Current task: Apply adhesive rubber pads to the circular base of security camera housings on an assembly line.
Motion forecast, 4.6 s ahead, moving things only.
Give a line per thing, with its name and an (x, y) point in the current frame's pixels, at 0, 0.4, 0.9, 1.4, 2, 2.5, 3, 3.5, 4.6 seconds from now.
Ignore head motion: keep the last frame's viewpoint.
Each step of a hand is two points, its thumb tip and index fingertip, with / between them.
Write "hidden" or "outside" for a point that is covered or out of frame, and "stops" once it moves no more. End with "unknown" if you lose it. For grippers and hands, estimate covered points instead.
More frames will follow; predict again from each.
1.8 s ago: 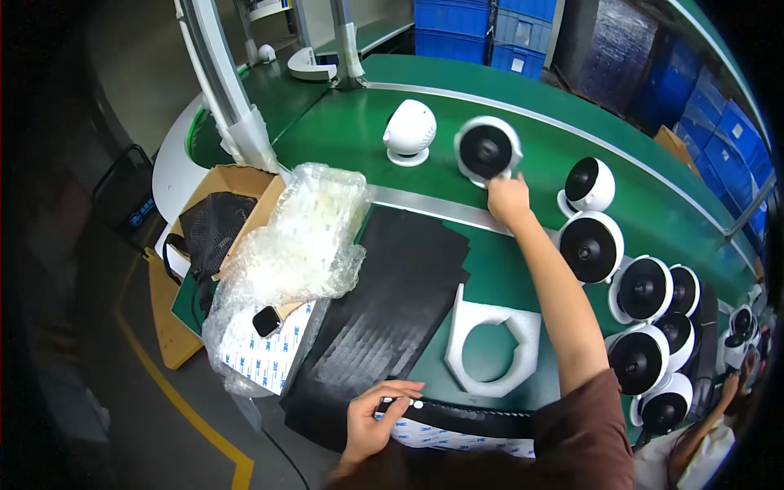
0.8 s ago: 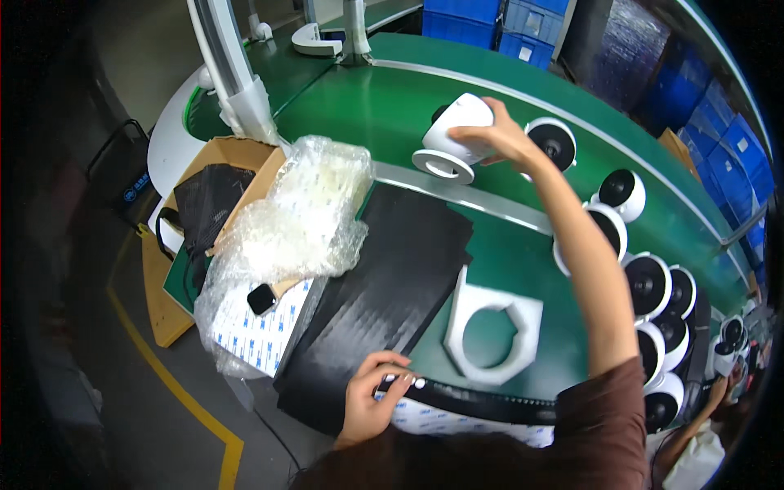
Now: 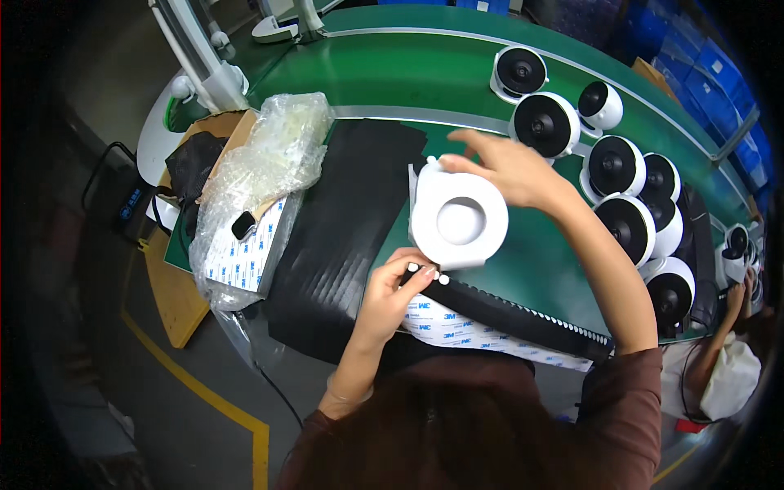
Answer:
black adhesive rubber pad strip: (502, 321) (465, 337) (465, 331) (476, 310) (452, 324) (445, 332) (448, 332) (445, 327) (479, 326)
left hand: (429, 271)/(433, 275) (434, 322)/(440, 317) (416, 329)/(420, 320) (428, 311)/(429, 303) (422, 319)/(425, 313) (422, 326)/(422, 319) (419, 323)/(419, 317) (416, 312)/(418, 309) (426, 331)/(443, 329)
right hand: (447, 157)/(461, 148) (484, 346)/(485, 317) (497, 376)/(484, 298) (542, 307)/(537, 273) (458, 324)/(456, 309) (455, 328)/(452, 313) (454, 322)/(454, 314) (455, 314)/(455, 308) (512, 198)/(516, 198)

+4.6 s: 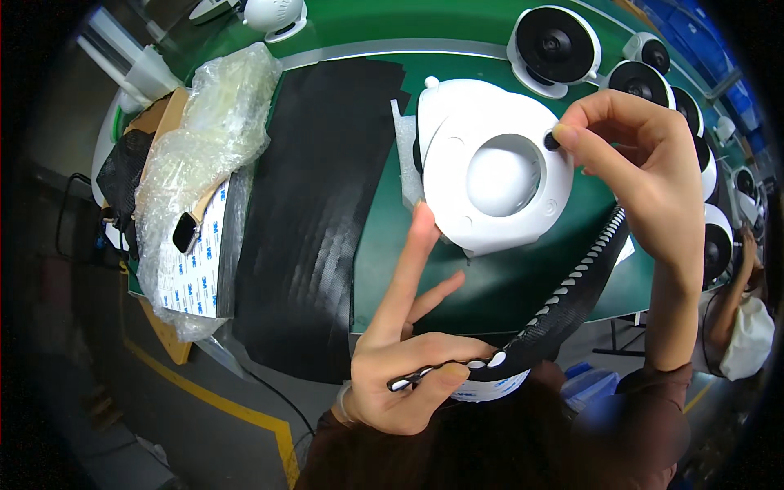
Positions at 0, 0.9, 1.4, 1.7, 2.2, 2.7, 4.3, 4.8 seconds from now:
black adhesive rubber pad strip: (539, 341) (533, 308) (478, 344) (474, 345) (465, 345) (531, 342) (464, 348) (453, 357)
left hand: (461, 361)/(483, 347) (443, 341)/(453, 331) (409, 339)/(427, 315) (412, 342)/(431, 315) (400, 331)/(418, 312) (430, 357)/(466, 338) (401, 350)/(422, 326) (411, 355)/(408, 337)
right hand: (565, 134)/(564, 135) (547, 141)/(549, 142) (491, 331)/(485, 315) (486, 328)/(482, 318) (487, 343)/(495, 338) (559, 215)/(562, 208) (484, 339)/(477, 322) (476, 342)/(475, 332)

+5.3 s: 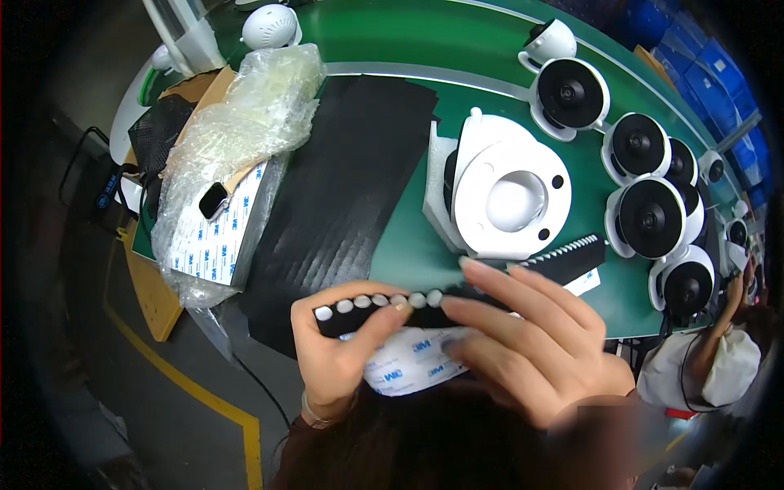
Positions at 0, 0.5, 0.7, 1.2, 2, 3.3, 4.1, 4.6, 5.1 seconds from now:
black adhesive rubber pad strip: (451, 311) (498, 360) (496, 356) (497, 357) (476, 353) (461, 336) (500, 325) stops
left hand: (397, 320)/(400, 304) (465, 368)/(480, 353) (468, 363)/(481, 351) (471, 366)/(480, 355) (421, 365)/(435, 347) (410, 329)/(429, 314) (463, 337)/(469, 329) stops
right hand: (481, 350)/(481, 334) (501, 237)/(507, 230) (498, 237)/(501, 231) (501, 238)/(506, 232) (501, 338)/(497, 308) (489, 318)/(493, 307) (508, 171)/(511, 165) (506, 177)/(512, 172) (511, 175)/(518, 173)

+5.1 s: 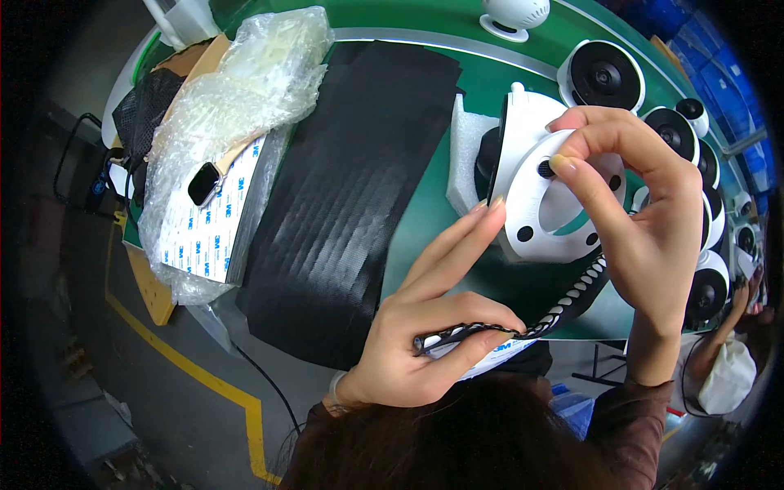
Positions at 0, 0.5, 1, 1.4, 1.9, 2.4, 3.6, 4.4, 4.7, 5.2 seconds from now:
white security camera housing: (549, 178) (542, 179) (564, 185) outside outside (647, 21) stops
white security camera housing: (514, 15) (514, 15) (514, 15) (514, 15) (514, 15) (514, 15) (540, 185) (535, 192) stops
black adhesive rubber pad strip: (535, 331) (529, 332) (549, 321) (549, 296) (531, 303) (545, 289) (575, 303) (521, 354) (543, 320) (585, 338)
small round black rubber pad: (615, 183) (615, 183) (622, 199) hidden hidden hidden hidden hidden hidden hidden
small round black rubber pad: (546, 169) (530, 166) hidden hidden hidden hidden hidden hidden hidden hidden
left hand: (498, 339)/(504, 333) (499, 343)/(503, 336) (497, 333)/(505, 327) (466, 321)/(475, 314) (463, 324)/(474, 313) (448, 322)/(461, 314) (508, 305)/(523, 300) (435, 314)/(437, 303) (486, 286)/(440, 198) (547, 328)/(552, 303)
right hand: (565, 164)/(572, 162) (559, 156)/(574, 131) (542, 173)/(548, 166) outside (485, 37)/(471, 31) outside (534, 92)/(515, 99) (582, 329)/(587, 311) (571, 290)/(567, 277) (614, 304)/(612, 294)

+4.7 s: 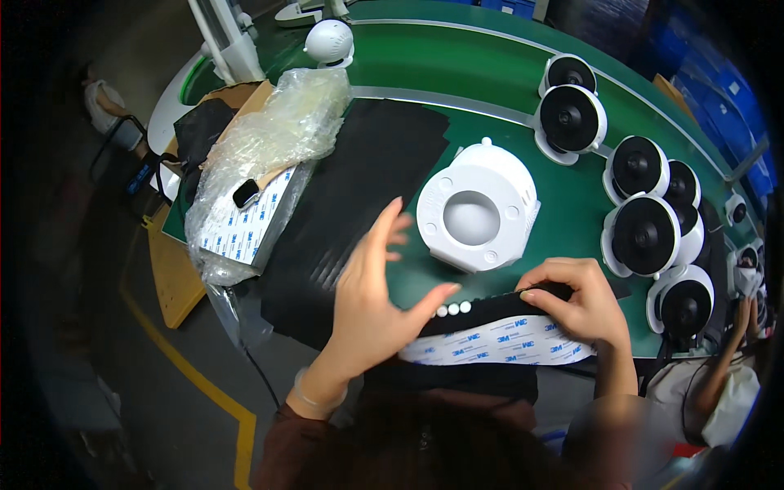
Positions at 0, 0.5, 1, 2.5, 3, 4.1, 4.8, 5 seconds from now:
white security camera housing: (478, 207) (478, 207) (478, 207) (478, 207) (503, 200) stops
black adhesive rubber pad strip: (502, 323) (535, 333) (509, 333) (514, 313) (510, 312) (476, 323) stops
left hand: (446, 285)/(407, 213) (495, 321)/(493, 294) (487, 320)/(489, 319) (453, 307)/(459, 307) (465, 305)/(460, 307) (458, 313)/(464, 307) stops
right hand: (527, 297)/(525, 287) (568, 307)/(565, 299) (516, 324)/(520, 306) (567, 207)/(567, 206) (556, 201)/(559, 198) (494, 319)/(490, 301) stops

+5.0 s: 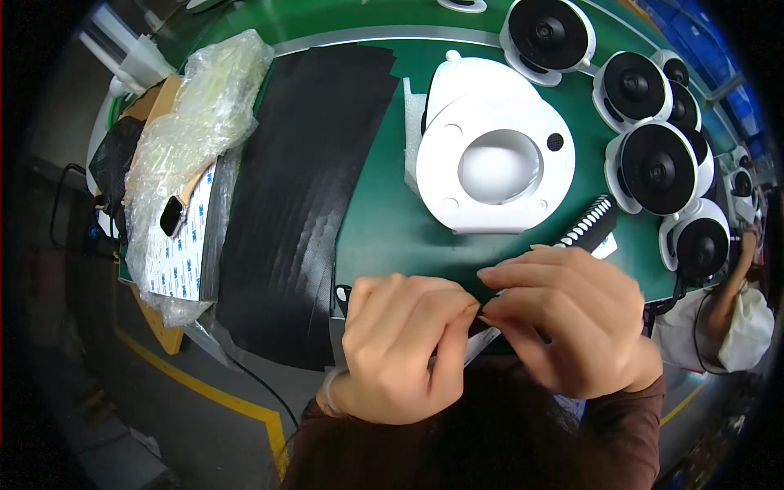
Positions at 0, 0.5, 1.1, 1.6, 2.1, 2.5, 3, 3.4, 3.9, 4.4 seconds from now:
black adhesive rubber pad strip: (483, 326) (488, 323) (492, 335) (476, 346) (500, 302) (498, 302) (497, 304) (471, 324) stops
left hand: (456, 306)/(465, 303) (461, 301)/(464, 306) (464, 313)/(465, 317) (442, 313)/(453, 315) (451, 293)/(447, 296) (457, 295)/(451, 298) (448, 299)/(443, 302) (434, 317)/(438, 318) (442, 311)/(450, 308) (437, 300)/(445, 295)
right hand: (506, 314)/(506, 300) (512, 317)/(510, 301) (513, 321)/(517, 313) (506, 335)/(518, 334) (558, 216)/(560, 206) (560, 211)/(561, 206) (563, 203)/(586, 178) (492, 313)/(500, 290) (491, 319)/(496, 300) (493, 317)/(498, 306)

